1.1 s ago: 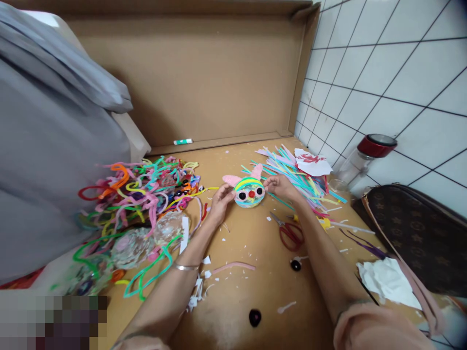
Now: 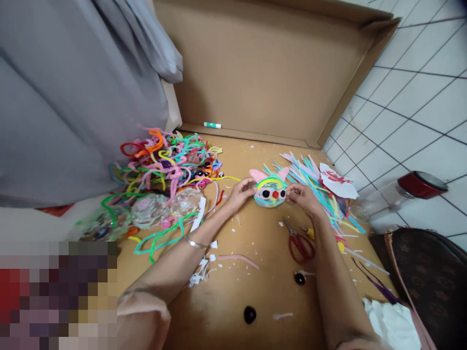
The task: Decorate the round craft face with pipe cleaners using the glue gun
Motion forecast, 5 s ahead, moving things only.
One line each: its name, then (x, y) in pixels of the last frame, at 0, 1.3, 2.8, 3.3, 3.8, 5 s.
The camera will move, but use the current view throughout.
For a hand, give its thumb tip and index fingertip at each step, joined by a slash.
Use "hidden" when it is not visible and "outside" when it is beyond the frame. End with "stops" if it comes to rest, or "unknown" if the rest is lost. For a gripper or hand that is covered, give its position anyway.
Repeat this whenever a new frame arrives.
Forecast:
right hand: (286, 195)/(287, 195) (296, 185)/(291, 187) (285, 192)/(286, 194) (284, 193)/(282, 194) (283, 195)/(283, 197) (282, 195)/(284, 196)

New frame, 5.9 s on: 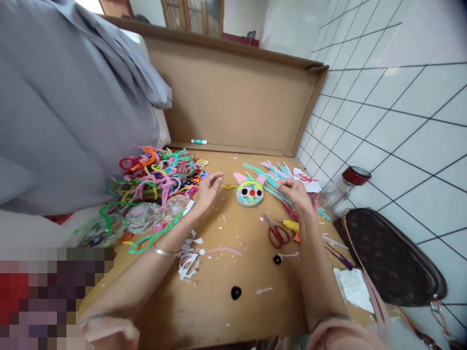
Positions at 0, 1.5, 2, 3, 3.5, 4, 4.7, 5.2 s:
teal pipe cleaner: (261, 174) (225, 222) (223, 221) (223, 226) (218, 225) (217, 224) (219, 223) (220, 212)
left hand: (222, 179)/(223, 176) (209, 210)/(211, 206) (207, 214)/(217, 212) (212, 216)/(217, 213) (203, 210)/(207, 218) (195, 206)/(205, 206) (199, 207)/(207, 205) (231, 241)/(232, 225)
right hand: (277, 187)/(277, 188) (241, 226)/(242, 228) (240, 229)/(239, 231) (241, 233)/(237, 237) (240, 235)/(238, 238) (239, 238)/(237, 240) (238, 237)/(238, 239) (235, 238)/(236, 238)

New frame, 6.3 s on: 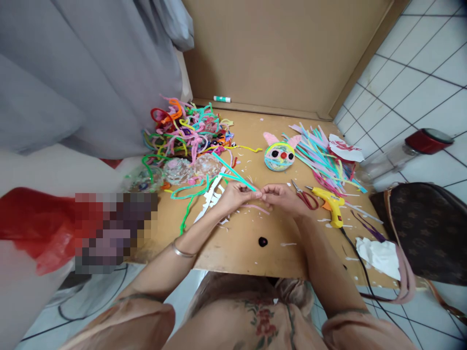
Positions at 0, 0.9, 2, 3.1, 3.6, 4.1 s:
teal pipe cleaner: (236, 175) (240, 169) (244, 187) (234, 186) (236, 195) (234, 197)
red-handled scissors: (304, 196) (304, 196) (302, 197) (252, 187) (261, 194) (263, 195)
left hand: (265, 195)/(259, 197) (253, 175)/(252, 182) (249, 172)/(248, 170) (240, 173)/(245, 176) (249, 184)/(252, 190) (250, 187)/(252, 192)
right hand: (259, 200)/(260, 200) (255, 193)/(259, 199) (305, 202)/(302, 201) (246, 184)/(247, 185) (250, 196)/(252, 192) (250, 197)/(248, 195)

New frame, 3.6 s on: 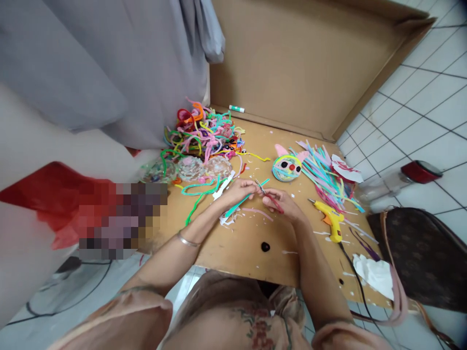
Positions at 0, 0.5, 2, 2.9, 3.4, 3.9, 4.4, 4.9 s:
teal pipe cleaner: (244, 198) (242, 200) (249, 174) (250, 174) (258, 183) (270, 187) (262, 198) (256, 199)
red-handled scissors: (271, 199) (272, 201) (281, 205) (282, 203) (285, 199) (290, 201) (286, 206) (281, 206)
left hand: (258, 189)/(260, 195) (259, 192)/(260, 197) (235, 168)/(235, 166) (233, 169)/(234, 166) (247, 170)/(246, 175) (272, 197)/(268, 197) (268, 191)/(268, 186) (268, 189)/(264, 201)
right hand: (260, 200)/(260, 198) (259, 201)/(255, 200) (283, 197)/(267, 203) (288, 194)/(269, 200) (292, 189)/(272, 194) (297, 192)/(277, 198) (281, 196)/(269, 202) (280, 193)/(266, 201)

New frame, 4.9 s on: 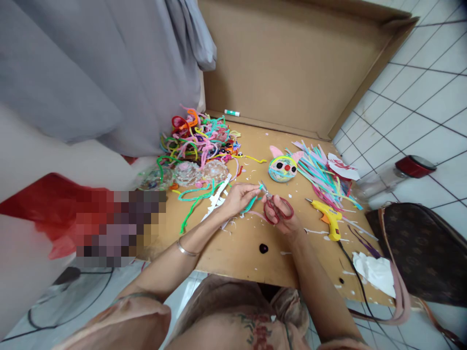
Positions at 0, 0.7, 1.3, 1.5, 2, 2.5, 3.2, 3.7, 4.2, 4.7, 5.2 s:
teal pipe cleaner: (252, 201) (259, 189) (262, 197) (257, 204) (263, 204) (264, 200) (267, 197) (267, 193) (275, 198) (289, 200) (289, 196)
red-handled scissors: (275, 207) (273, 208) (275, 208) (273, 202) (279, 198) (278, 204) stops
left hand: (263, 191)/(260, 202) (258, 193)/(258, 197) (261, 199)/(263, 199) (255, 187)/(257, 191) (256, 203)/(256, 204) (261, 199)/(262, 203) (262, 197)/(266, 194) (256, 191)/(257, 192) (269, 196)/(269, 188) (278, 194)/(272, 202) (278, 192)/(275, 193)
right hand: (274, 194)/(262, 203) (268, 199)/(260, 206) (271, 197)/(269, 205) (261, 203)/(269, 200) (279, 201)/(274, 197) (265, 200)/(260, 205) (273, 196)/(269, 201) (275, 195)/(272, 200) (279, 200)/(276, 206) (298, 198)/(295, 208) (298, 196)/(297, 206)

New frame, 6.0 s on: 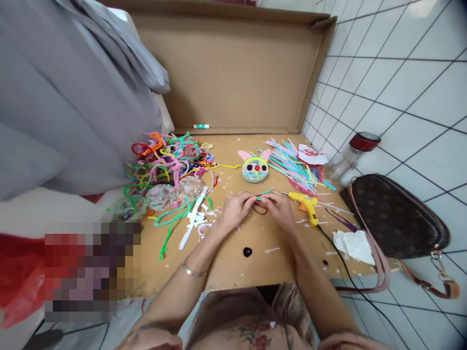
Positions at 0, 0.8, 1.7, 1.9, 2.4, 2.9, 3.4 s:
teal pipe cleaner: (258, 197) (264, 191) (255, 191) (251, 186) (227, 186) (239, 185) (239, 183)
yellow glue gun: (306, 205) (306, 205) (304, 201) (307, 203) (274, 171) (273, 179) (274, 180)
left hand: (255, 198)/(256, 202) (262, 192)/(259, 196) (255, 194)/(251, 199) (250, 189)/(247, 196) (239, 181)/(236, 188) (239, 180)/(240, 186) (239, 181)/(243, 185)
right hand: (262, 198)/(258, 202) (283, 192)/(279, 195) (299, 205)/(312, 208) (304, 207)/(310, 211) (265, 178)/(273, 180) (264, 186)/(275, 190) (265, 187)/(275, 188)

